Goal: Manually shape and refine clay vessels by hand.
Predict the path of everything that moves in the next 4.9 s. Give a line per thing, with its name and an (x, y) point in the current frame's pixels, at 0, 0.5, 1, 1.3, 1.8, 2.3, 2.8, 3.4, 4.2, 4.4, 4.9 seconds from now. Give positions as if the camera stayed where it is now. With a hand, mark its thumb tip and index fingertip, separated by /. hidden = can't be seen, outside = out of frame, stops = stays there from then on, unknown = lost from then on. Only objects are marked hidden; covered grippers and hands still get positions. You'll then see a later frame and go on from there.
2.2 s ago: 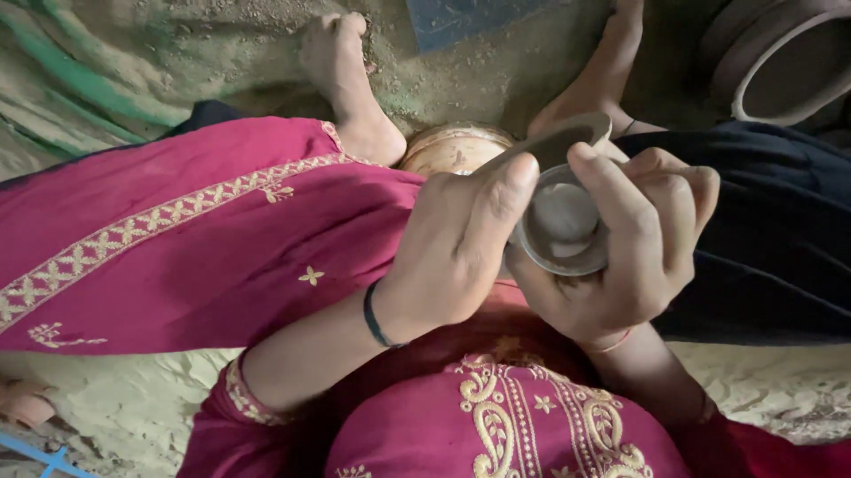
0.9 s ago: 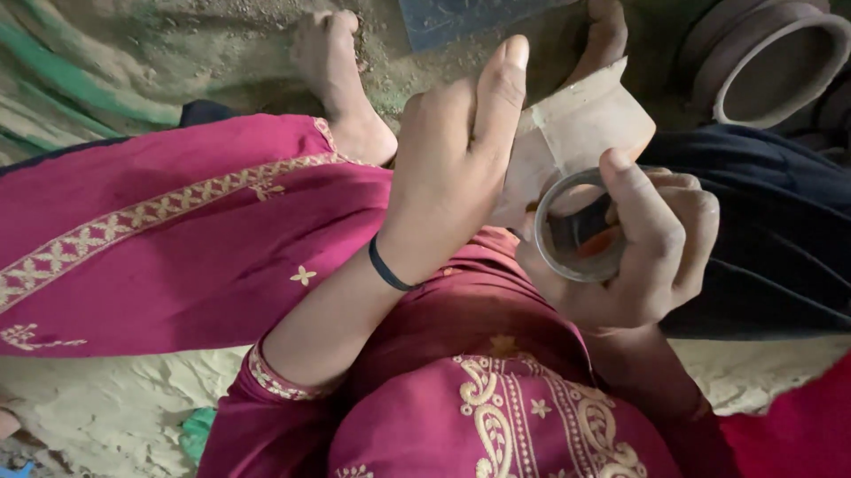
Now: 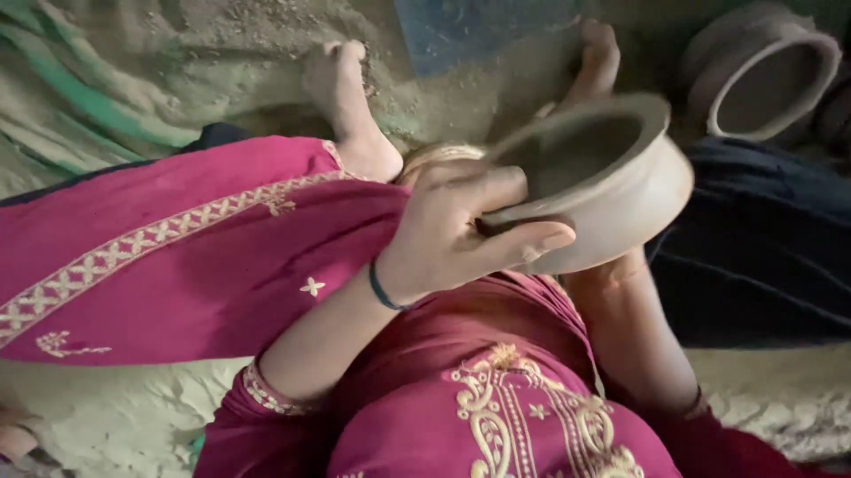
small tan clay pot: (592, 186) (594, 163) (587, 166) (579, 160) (541, 125) (558, 163) (498, 98) (558, 167) (536, 126) (540, 145) (588, 169)
metal ring scraper: (617, 234) (654, 238) (620, 262) (619, 242) (585, 260) (598, 251) (609, 284) (590, 243) (557, 237) (539, 254) (618, 221)
left hand: (580, 226)/(529, 220) (573, 164)/(558, 220) (549, 210)/(571, 177) (552, 162)/(549, 206) (420, 84)/(436, 150) (479, 96)/(484, 160) (413, 83)/(385, 55) (478, 121)/(492, 197) (406, 131)/(499, 115) (435, 161)/(505, 139) (497, 201)/(478, 217)
right hand: (534, 157)/(610, 94) (569, 234)/(709, 152) (531, 237)/(557, 220) (548, 223)/(656, 160) (552, 249)/(598, 205) (520, 238)/(637, 178) (558, 222)/(592, 176) (500, 238)/(618, 156) (508, 217)/(588, 171) (498, 236)/(572, 189) (674, 118)/(642, 70)

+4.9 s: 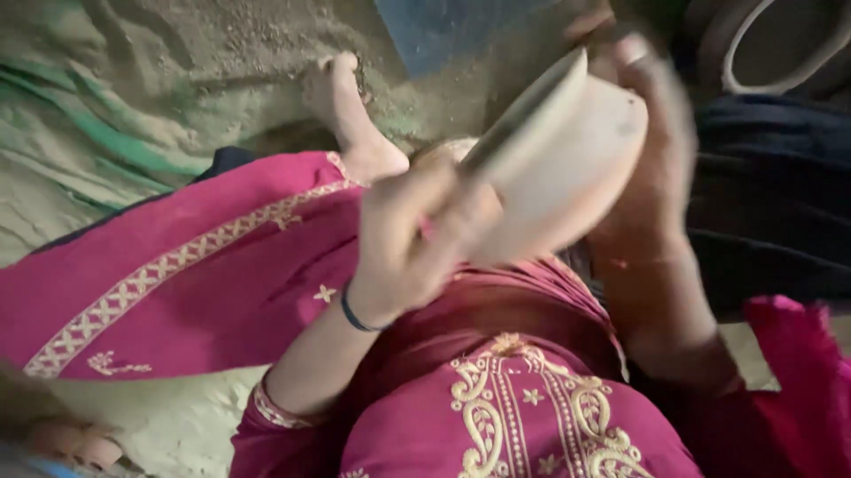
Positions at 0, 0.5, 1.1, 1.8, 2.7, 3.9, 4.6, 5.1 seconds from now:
small tan clay pot: (556, 162) (500, 148) (490, 229) (521, 111) (531, 152) (502, 184) (504, 167) (511, 164)
metal ring scraper: (584, 209) (671, 158) (547, 244) (525, 180) (534, 299) (590, 146) (568, 277) (591, 269)
left hand: (468, 203)/(460, 220) (385, 119)/(443, 101) (460, 155)/(469, 206) (432, 155)/(476, 165) (466, 154)/(532, 160) (527, 203)/(537, 220) (477, 120)/(537, 134) (528, 171)/(569, 183)
right hand: (634, 101)/(598, 59) (708, 190)/(662, 99) (494, 288)/(491, 217) (501, 222)/(508, 137) (511, 359)/(518, 269) (556, 154)/(558, 113) (535, 264)/(600, 193) (552, 258)/(625, 205)

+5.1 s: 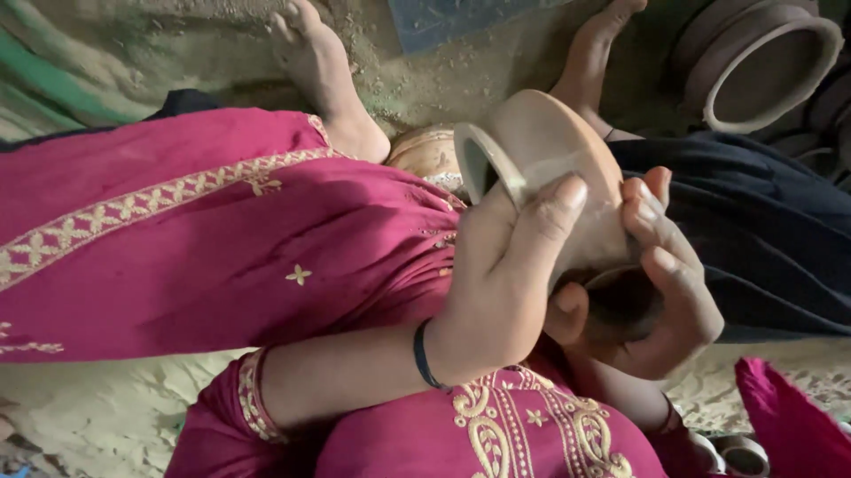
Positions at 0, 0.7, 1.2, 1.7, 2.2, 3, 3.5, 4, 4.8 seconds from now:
small tan clay pot: (548, 179) (501, 207) (513, 212) (520, 211) (510, 210) (517, 234) (584, 290) (533, 212) (531, 202)
metal ring scraper: (618, 303) (604, 246) (574, 320) (561, 308) (557, 296) (607, 221) (590, 177) (561, 290) (542, 279)
left hand: (570, 192)/(604, 208) (543, 254)/(554, 261) (508, 264)/(549, 225) (496, 229)/(552, 217) (494, 221)/(526, 230) (503, 251)/(489, 284) (581, 385)/(565, 353) (515, 262)/(484, 293) (500, 224)/(528, 209)
right hand: (575, 283)/(668, 245) (590, 240)/(628, 171) (525, 326)/(603, 260) (506, 300)/(591, 244) (508, 285)/(582, 228) (545, 214)/(584, 174) (650, 185)/(618, 162) (514, 303)/(580, 216) (510, 275)/(564, 205)

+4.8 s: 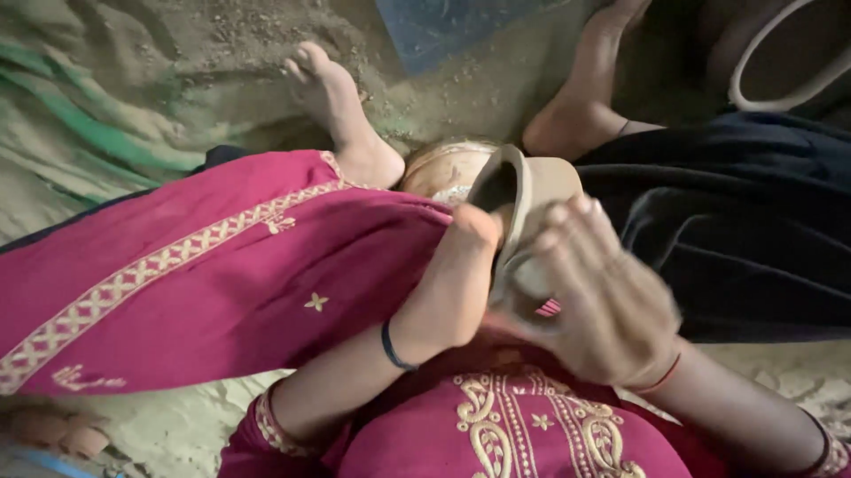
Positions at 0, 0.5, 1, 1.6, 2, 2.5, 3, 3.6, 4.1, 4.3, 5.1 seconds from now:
small tan clay pot: (527, 212) (529, 213) (601, 311) (532, 224) (524, 216) (520, 232) (519, 220) (517, 230) (519, 232) (523, 239) (505, 230)
metal ring scraper: (543, 289) (584, 220) (572, 249) (555, 291) (548, 284) (555, 275) (551, 295) (575, 206) (545, 280) (545, 273) (555, 261)
left hand: (493, 239)/(528, 219) (499, 220)/(533, 210) (574, 423)/(547, 373) (499, 255)/(552, 253) (515, 248)/(546, 246) (495, 269)/(538, 263) (513, 312)/(537, 252) (530, 274)/(534, 265) (498, 247)/(538, 255) (497, 238)/(537, 247) (492, 248)/(514, 260)
right hand: (513, 287)/(557, 214) (530, 243)/(592, 168) (608, 191)/(581, 186) (513, 311)/(564, 223) (520, 299)/(551, 214) (530, 297)/(545, 209) (517, 301)/(557, 220) (565, 215)/(561, 156) (514, 286)/(549, 216) (521, 285)/(541, 210) (534, 236)/(545, 170)

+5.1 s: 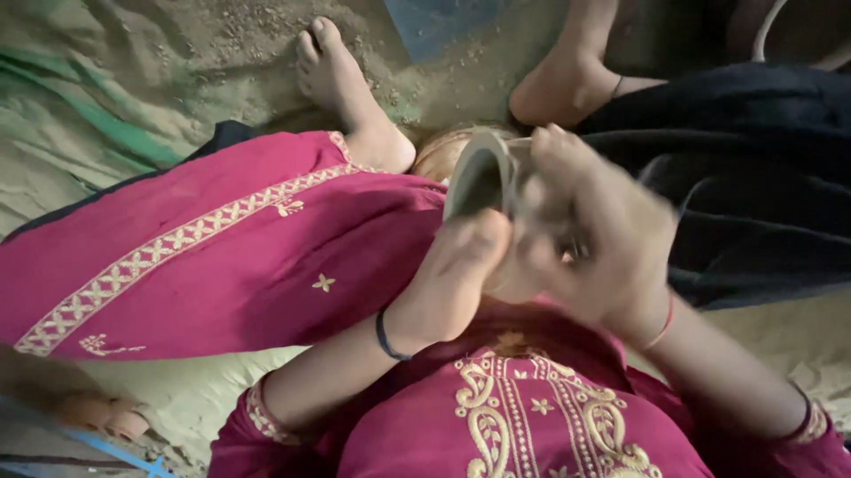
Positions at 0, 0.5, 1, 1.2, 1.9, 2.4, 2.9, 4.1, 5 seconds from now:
small tan clay pot: (505, 206) (510, 208) (514, 193) (501, 191) (539, 207) (546, 231) (540, 227) (529, 225) (532, 215)
metal ring scraper: (556, 232) (525, 279) (515, 300) (570, 231) (583, 118) (589, 158) (592, 148) (586, 241) (561, 289)
left hand: (492, 222)/(517, 238) (478, 249)/(493, 226) (465, 207)/(526, 197) (473, 212)/(512, 210) (558, 267)/(534, 272) (541, 317)/(551, 260) (557, 297)/(568, 282) (537, 293)/(523, 273) (508, 258)/(542, 274)
right hand: (534, 209)/(541, 144) (504, 268)/(527, 196) (500, 286)/(514, 243) (537, 250)/(569, 183) (566, 132)/(539, 122) (554, 180)/(546, 141) (581, 149)/(550, 121) (537, 232)/(551, 169) (527, 341)/(567, 208)

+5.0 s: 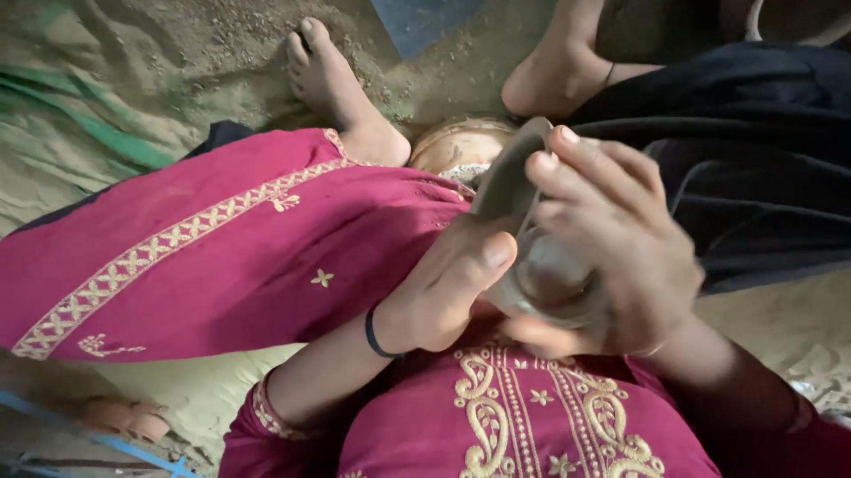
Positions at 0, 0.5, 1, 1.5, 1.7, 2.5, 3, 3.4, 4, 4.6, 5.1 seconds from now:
small tan clay pot: (529, 206) (537, 215) (536, 217) (528, 219) (533, 210) (500, 189) (493, 198) (521, 209) (550, 221) (546, 235) (510, 179)
metal ring scraper: (558, 275) (564, 265) (538, 263) (522, 244) (528, 242) (624, 220) (593, 240) (619, 226) (581, 121) (576, 128) (572, 134)
left hand: (506, 248)/(542, 265) (513, 224)/(550, 254) (513, 203)/(554, 225) (485, 171)/(547, 180) (499, 175)/(540, 209) (489, 267)/(504, 241) (521, 288)/(516, 251) (545, 249)/(546, 266) (551, 288)/(558, 276) (579, 333)/(564, 267) (508, 191)/(532, 202)
right hand: (526, 327)/(562, 195) (496, 287)/(543, 199) (469, 292)/(533, 196) (468, 271)/(513, 180) (485, 255)/(519, 180) (578, 272)/(588, 166) (551, 286)/(574, 182) (554, 198)/(566, 152) (616, 104)/(561, 111) (551, 121)/(529, 131) (537, 126)/(534, 102)

